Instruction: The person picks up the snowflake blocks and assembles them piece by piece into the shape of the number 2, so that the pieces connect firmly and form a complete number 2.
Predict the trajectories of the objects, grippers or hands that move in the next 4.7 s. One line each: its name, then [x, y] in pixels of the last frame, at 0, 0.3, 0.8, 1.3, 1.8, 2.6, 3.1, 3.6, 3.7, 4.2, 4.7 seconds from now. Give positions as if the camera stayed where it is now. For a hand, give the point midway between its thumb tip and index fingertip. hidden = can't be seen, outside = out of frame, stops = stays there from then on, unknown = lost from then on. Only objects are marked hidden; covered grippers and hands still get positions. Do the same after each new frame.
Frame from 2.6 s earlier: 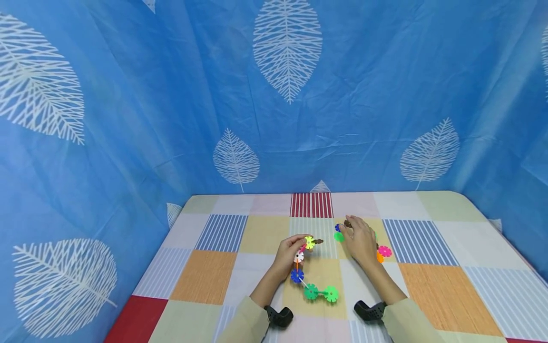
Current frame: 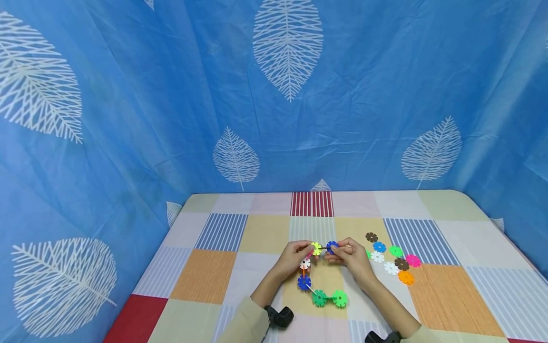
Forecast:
multicolored snowflake block chain: [306, 264] [306, 264] [305, 263] [304, 262] [304, 263] [303, 263] [304, 263] [304, 264] [304, 263] [304, 264] [299, 274]
brown snowflake block: [372, 237] [372, 237] [371, 237] [349, 241] [340, 245] [339, 247] [338, 247] [339, 247] [339, 246] [339, 246] [333, 251]
right hand: [336, 248] [337, 245] [374, 236] [352, 237] [343, 246] [342, 249] [342, 248] [341, 247] [342, 247] [342, 248] [338, 252]

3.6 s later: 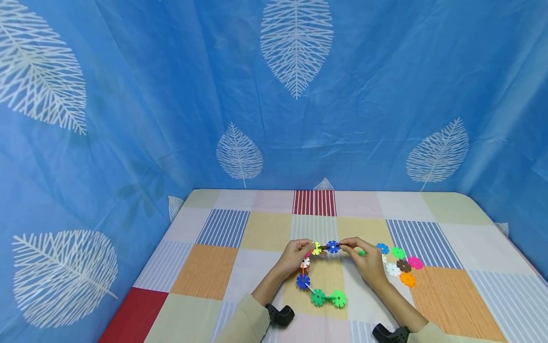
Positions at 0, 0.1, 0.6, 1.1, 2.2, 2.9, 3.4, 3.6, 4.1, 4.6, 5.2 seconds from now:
multicolored snowflake block chain: [306, 263] [305, 262] [305, 263] [300, 272] [300, 270] [299, 270] [298, 270] [297, 270] [297, 270] [297, 272] [298, 267]
dark blue snowflake block: [333, 247] [333, 246] [333, 246] [326, 252] [325, 250] [325, 251] [324, 252] [324, 251] [325, 251] [323, 255] [327, 250]
brown snowflake block: [342, 247] [341, 246] [342, 246] [335, 251] [334, 247] [336, 250] [335, 251] [334, 250] [334, 250] [332, 254] [336, 250]
light blue snowflake block: [383, 249] [383, 249] [383, 249] [383, 249] [386, 247] [387, 255] [358, 245] [349, 248] [343, 249] stops
right hand: [344, 247] [344, 247] [345, 248] [340, 252] [382, 246] [387, 251] [360, 241] [351, 245] [345, 247] [343, 251] [346, 247]

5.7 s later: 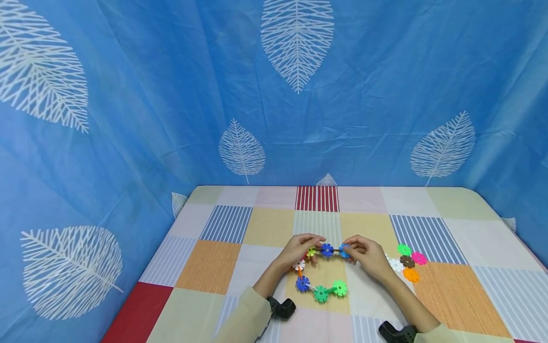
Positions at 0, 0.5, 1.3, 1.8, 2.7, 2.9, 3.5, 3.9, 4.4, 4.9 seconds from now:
green snowflake block: [404, 250] [404, 250] [389, 239] [356, 244] [354, 246] [354, 248] [355, 251] [356, 247] stops
green snowflake block: [370, 251] [370, 251] [370, 251] hidden hidden hidden hidden hidden [366, 248] [362, 242]
right hand: [346, 247] [393, 237] [390, 239] [358, 246] [357, 249] [357, 251] [358, 254] [357, 248] [369, 249] [364, 240]

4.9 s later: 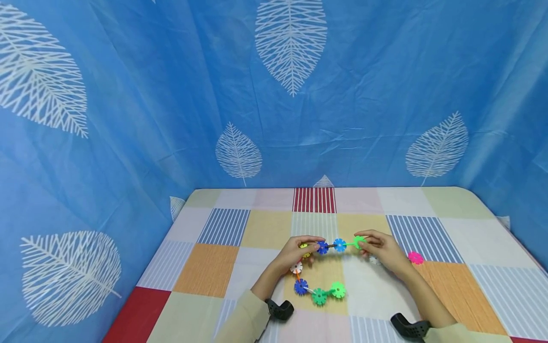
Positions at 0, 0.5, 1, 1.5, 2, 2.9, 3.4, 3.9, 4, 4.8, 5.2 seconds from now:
multicolored snowflake block chain: [296, 270] [296, 269] [296, 269] [297, 270] [297, 266] [324, 213] [333, 223] stops
dark blue snowflake block: [322, 248] [323, 248] [323, 249] [323, 251] [323, 246] [346, 228] [335, 247] stops
brown snowflake block: [331, 246] [331, 246] [332, 247] [332, 250] [332, 246] [350, 234] [332, 254] stops
light blue snowflake block: [340, 245] [340, 245] [340, 247] [340, 250] [340, 247] [354, 240] [328, 260] [328, 261] [328, 261] [329, 262] [328, 256]
green snowflake block: [349, 245] [350, 245] [350, 246] [349, 249] [350, 247] [358, 248] [324, 267] [323, 268] [323, 268] [323, 268] [323, 263]
green snowflake block: [359, 242] [360, 243] [358, 247] [357, 249] [356, 249] [361, 253] [319, 274] [318, 275] [318, 275] [320, 275] [319, 270]
white snowflake block: [373, 260] [373, 260] [373, 260] [373, 260] [373, 260] [373, 260] [373, 260] [373, 260] [373, 260] [346, 260] [330, 269]
left hand: [324, 244] [324, 244] [325, 247] [325, 247] [321, 239] [306, 233] [306, 236] [302, 237] [298, 240] [323, 276] [321, 271]
right hand: [361, 240] [364, 239] [360, 242] [358, 245] [358, 244] [366, 252] [328, 275] [352, 266] [368, 258] [351, 261] [333, 270]

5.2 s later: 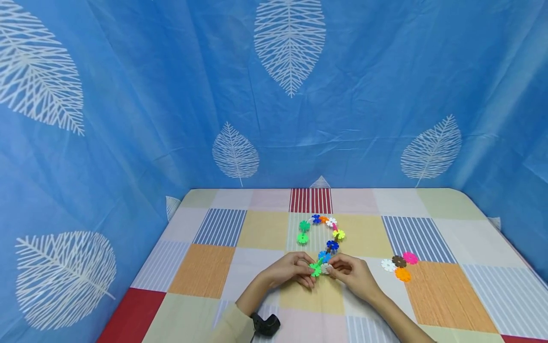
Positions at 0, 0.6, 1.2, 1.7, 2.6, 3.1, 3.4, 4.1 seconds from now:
white snowflake block: [389, 265] [389, 265] [389, 265] [378, 265] [359, 264] [336, 271] stops
right hand: [330, 270] [328, 273] [326, 276] [375, 261] [361, 263] [338, 268] stops

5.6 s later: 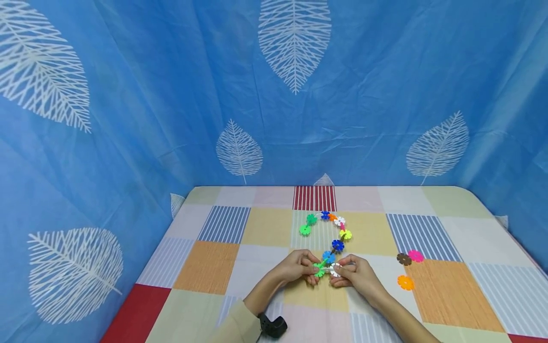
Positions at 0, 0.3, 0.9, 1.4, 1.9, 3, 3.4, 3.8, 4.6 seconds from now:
pink snowflake block: [416, 256] [416, 256] [416, 255] [409, 249] [348, 265] stops
brown snowflake block: [404, 259] [404, 259] [404, 259] [404, 259] [404, 259] [404, 259] [406, 257] [402, 257] [358, 266]
right hand: [338, 268] [345, 263] [413, 251] [405, 249] [351, 266] [353, 265] [399, 253] [396, 256] [360, 262]

